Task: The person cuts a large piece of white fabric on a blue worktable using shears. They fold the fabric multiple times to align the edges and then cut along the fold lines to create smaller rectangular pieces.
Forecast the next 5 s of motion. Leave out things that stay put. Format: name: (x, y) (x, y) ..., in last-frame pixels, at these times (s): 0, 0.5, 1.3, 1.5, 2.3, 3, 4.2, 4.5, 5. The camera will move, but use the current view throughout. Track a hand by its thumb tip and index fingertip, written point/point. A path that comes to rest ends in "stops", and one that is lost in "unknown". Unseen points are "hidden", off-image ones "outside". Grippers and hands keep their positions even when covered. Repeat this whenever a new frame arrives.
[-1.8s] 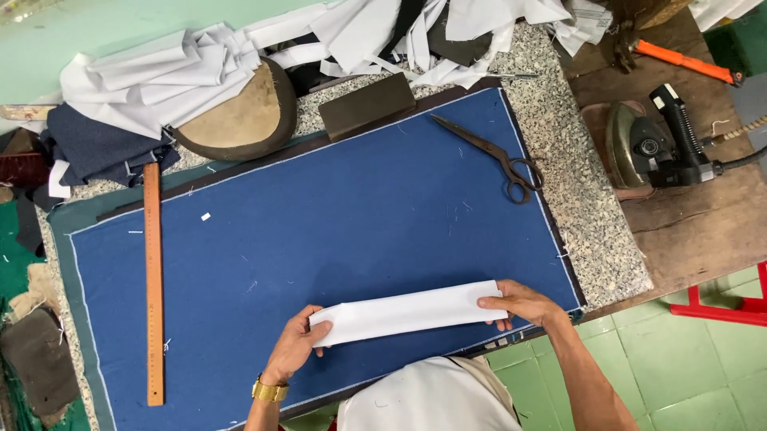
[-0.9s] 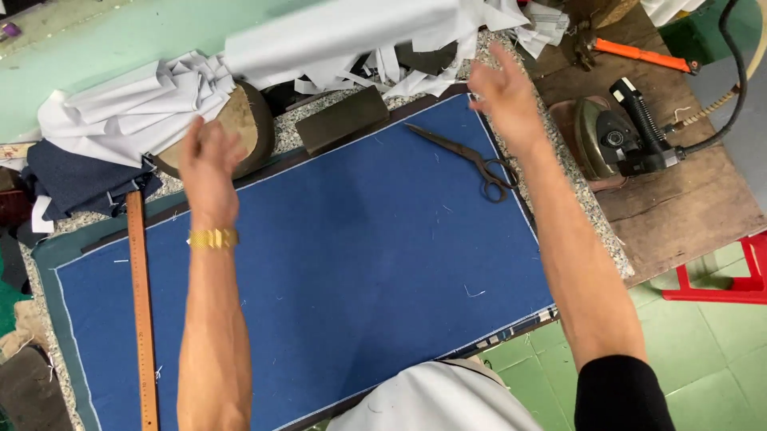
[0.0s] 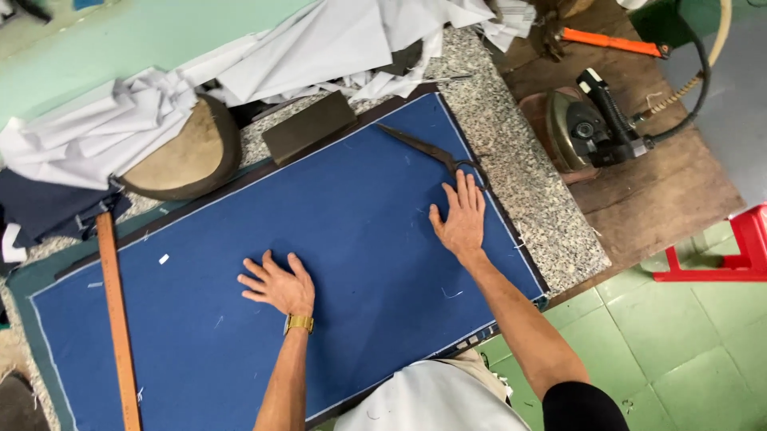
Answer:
left hand: (292, 256)/(268, 253) (290, 255)/(266, 252) (293, 255)/(269, 253) (294, 254)/(270, 252) (298, 253)/(270, 250) (296, 257)/(268, 252) (184, 258)/(184, 258) (225, 338)/(229, 333) (238, 411)/(231, 388)
right hand: (432, 205)/(444, 184) (433, 205)/(445, 183) (435, 205)/(445, 182) (436, 205)/(446, 182) (444, 206)/(445, 181) (383, 258)/(384, 232) (372, 259)/(376, 235) stops

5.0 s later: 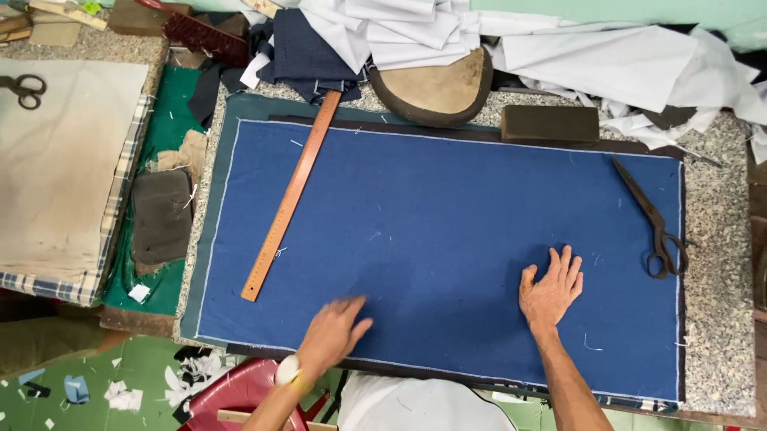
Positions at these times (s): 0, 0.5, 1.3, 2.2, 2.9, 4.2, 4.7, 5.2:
left hand: (371, 321)/(366, 297) (401, 239)/(403, 216) (398, 240)/(399, 217) (397, 235)/(399, 215) (411, 233)/(404, 219) (406, 236)/(397, 221) stops
right hand: (535, 268)/(554, 250) (611, 322)/(635, 314) (499, 277)/(510, 257) (617, 340)/(639, 334) (618, 351)/(633, 339) (627, 233)/(635, 220) (641, 221)/(650, 212) (608, 155)/(609, 132)

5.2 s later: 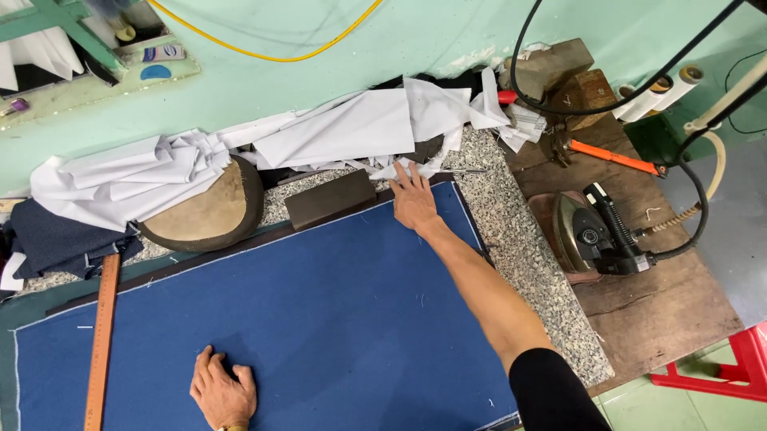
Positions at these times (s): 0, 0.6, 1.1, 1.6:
right hand: (397, 201)/(390, 180) (405, 199)/(405, 186) (427, 170)/(424, 171) (452, 149)/(456, 149)

